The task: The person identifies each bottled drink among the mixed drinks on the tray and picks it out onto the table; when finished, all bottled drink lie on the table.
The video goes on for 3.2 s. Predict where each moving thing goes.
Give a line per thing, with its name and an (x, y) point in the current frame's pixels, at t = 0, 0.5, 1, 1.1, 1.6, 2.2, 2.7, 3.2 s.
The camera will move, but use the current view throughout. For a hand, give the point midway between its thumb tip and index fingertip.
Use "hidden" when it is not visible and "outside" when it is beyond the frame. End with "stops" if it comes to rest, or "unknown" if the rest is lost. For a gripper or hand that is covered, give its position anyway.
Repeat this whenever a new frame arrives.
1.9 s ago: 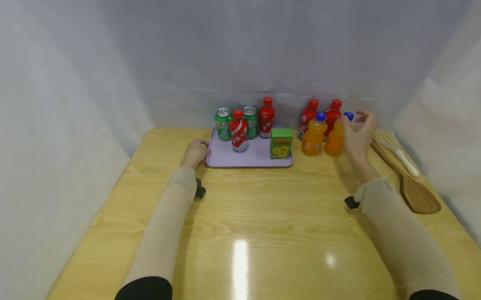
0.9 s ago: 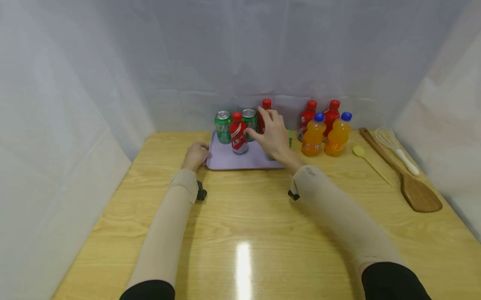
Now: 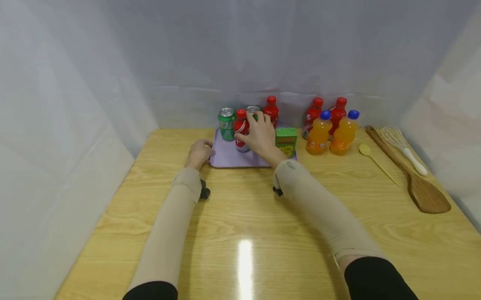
red cola bottle: (242, 133) (241, 132) (240, 130) (239, 129) (239, 125) (245, 126) (248, 122) (254, 127)
right hand: (235, 125) (234, 128) (232, 126) (231, 126) (232, 122) (239, 119) (245, 118) (252, 121)

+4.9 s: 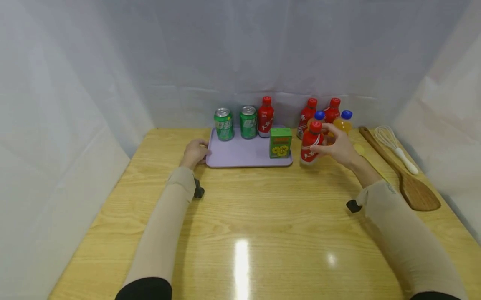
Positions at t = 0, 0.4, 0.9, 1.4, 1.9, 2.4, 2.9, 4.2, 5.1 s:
red cola bottle: (265, 118) (265, 118) (265, 118) (265, 118) (265, 118) (265, 118) (265, 118) (266, 117) (262, 106)
right hand: (304, 138) (306, 142) (309, 140) (310, 140) (305, 116) (272, 110) (262, 111) (260, 113) (255, 102)

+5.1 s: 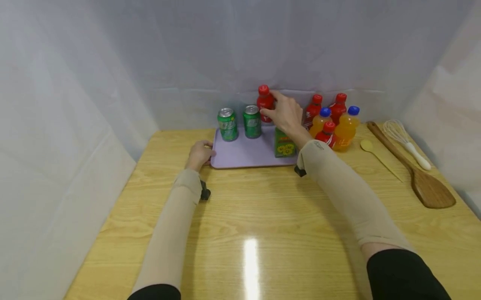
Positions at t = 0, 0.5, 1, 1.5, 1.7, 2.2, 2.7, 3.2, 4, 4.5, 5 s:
red cola bottle: (265, 105) (265, 103) (263, 103) (264, 104) (266, 105) (270, 114) (289, 124) (317, 131) (353, 137) (351, 144) (352, 145)
right hand: (258, 101) (259, 98) (260, 95) (264, 95) (265, 96) (271, 102) (287, 110) (312, 118) (344, 126) (344, 136) (344, 137)

